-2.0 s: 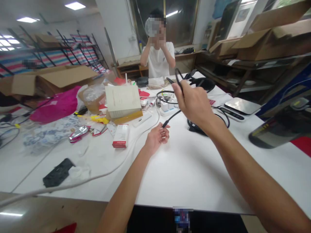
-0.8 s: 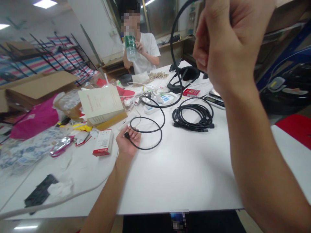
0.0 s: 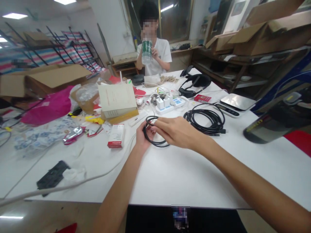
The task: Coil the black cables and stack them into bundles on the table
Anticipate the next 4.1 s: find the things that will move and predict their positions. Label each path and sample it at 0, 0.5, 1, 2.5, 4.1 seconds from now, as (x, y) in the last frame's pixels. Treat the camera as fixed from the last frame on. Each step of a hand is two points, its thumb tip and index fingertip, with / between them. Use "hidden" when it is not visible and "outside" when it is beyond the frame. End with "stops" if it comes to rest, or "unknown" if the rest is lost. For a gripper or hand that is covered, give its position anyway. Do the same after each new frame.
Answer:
black cable: (156, 131) (160, 132) (166, 135) (174, 151) (174, 151)
left hand: (148, 119)/(149, 123) (153, 120)/(152, 125) (160, 126)/(154, 122) (153, 123)/(152, 123) (163, 126)/(164, 126)
right hand: (155, 129)/(158, 130) (159, 143)/(160, 143) (159, 146)/(163, 147) (180, 122)/(184, 127) (168, 82)/(171, 81)

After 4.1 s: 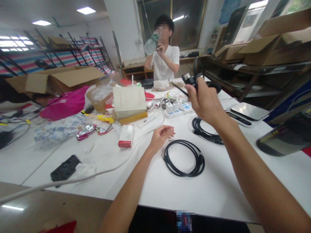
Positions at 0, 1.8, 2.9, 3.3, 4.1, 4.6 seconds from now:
black cable: (193, 81) (193, 109) (167, 125) (167, 127) (186, 124) (182, 150)
left hand: (174, 129)/(174, 129) (151, 125)/(155, 129) (150, 122)/(160, 122) (152, 121)/(163, 124) (179, 142)/(178, 138) (169, 126)/(174, 130)
right hand: (186, 87)/(186, 87) (290, 27)/(248, 60) (166, 127)/(167, 131) (158, 127)/(161, 132) (180, 140)/(182, 129) (174, 176)/(184, 168)

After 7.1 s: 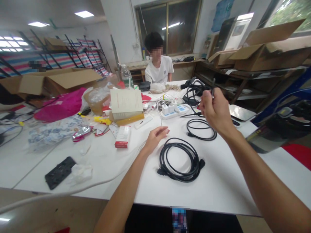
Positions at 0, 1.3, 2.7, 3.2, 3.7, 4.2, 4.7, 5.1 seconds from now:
black cable: hidden (187, 97) (184, 117) (169, 133) (166, 135) (167, 120) (191, 121) (178, 128)
left hand: (168, 130)/(168, 128) (159, 123)/(160, 122) (154, 124)/(158, 124) (154, 124)/(158, 124) (155, 123)/(159, 124) (152, 120)/(158, 123) (176, 146)/(174, 134) (169, 140)/(170, 134)

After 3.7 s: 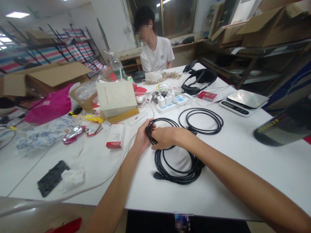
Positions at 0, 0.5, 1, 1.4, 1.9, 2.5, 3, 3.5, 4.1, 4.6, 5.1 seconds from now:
black cable: (162, 132) (160, 116) (190, 115) (175, 124) (168, 138) (168, 139) (171, 134) (170, 135) (168, 139) (168, 139) hidden
left hand: (149, 119)/(154, 120) (144, 116)/(153, 119) (173, 144)/(171, 130) (165, 138)/(166, 131) (160, 128)/(159, 126) (158, 123)/(161, 122) (157, 124)/(160, 120) (158, 135)/(159, 121) (156, 137)/(160, 122) (156, 137)/(161, 123) (162, 135)/(163, 124)
right hand: (154, 148)/(157, 141) (156, 117)/(160, 122) (184, 123)/(186, 129) (172, 137)/(175, 139) (160, 161)/(173, 155) (161, 171)/(168, 155) (160, 158)/(166, 149) (160, 161)/(167, 148) (184, 130)/(193, 127) (189, 133)/(196, 129) (192, 127)/(196, 125)

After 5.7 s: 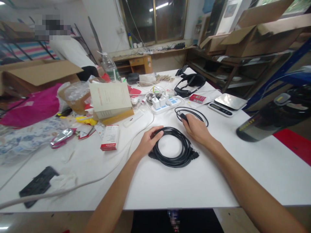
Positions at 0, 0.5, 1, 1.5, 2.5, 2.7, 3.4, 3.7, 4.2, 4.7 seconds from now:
thin black cable: (191, 117) (172, 115) (166, 124) (162, 124) (167, 122) (167, 124) (173, 117) (177, 113) (173, 121) (170, 128)
left hand: (164, 132)/(165, 128) (163, 129)/(166, 126) (165, 134)/(166, 130) (160, 128)/(162, 127) (159, 129)/(159, 123) (161, 131)/(161, 124) (152, 122)/(153, 121) (151, 122)/(153, 121) (148, 121)/(150, 123) (154, 127)/(153, 122)
right hand: (182, 121)/(184, 121) (176, 123)/(175, 123) (165, 137)/(157, 128) (166, 133)/(162, 129) (165, 134)/(167, 135) (164, 136)/(163, 134) (236, 38)/(220, 62) (261, 19)/(230, 53) (160, 108)/(166, 113) (153, 130)/(155, 132)

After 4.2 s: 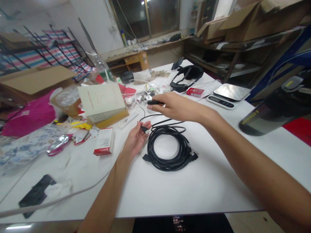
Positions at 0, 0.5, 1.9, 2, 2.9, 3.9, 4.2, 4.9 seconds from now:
thin black cable: (163, 120) (162, 129) (159, 125) (161, 127) (168, 132) (165, 131) (162, 121) (162, 113)
left hand: (141, 122)/(143, 123) (147, 128)/(146, 123) (148, 128)/(153, 129) (149, 130)/(152, 130) (165, 157)/(167, 147) (157, 135)/(160, 136) (144, 123)/(148, 126) (138, 125)/(140, 122)
right hand: (147, 108)/(156, 112) (143, 132)/(146, 134) (144, 129)/(151, 127) (143, 133)/(149, 129) unknown

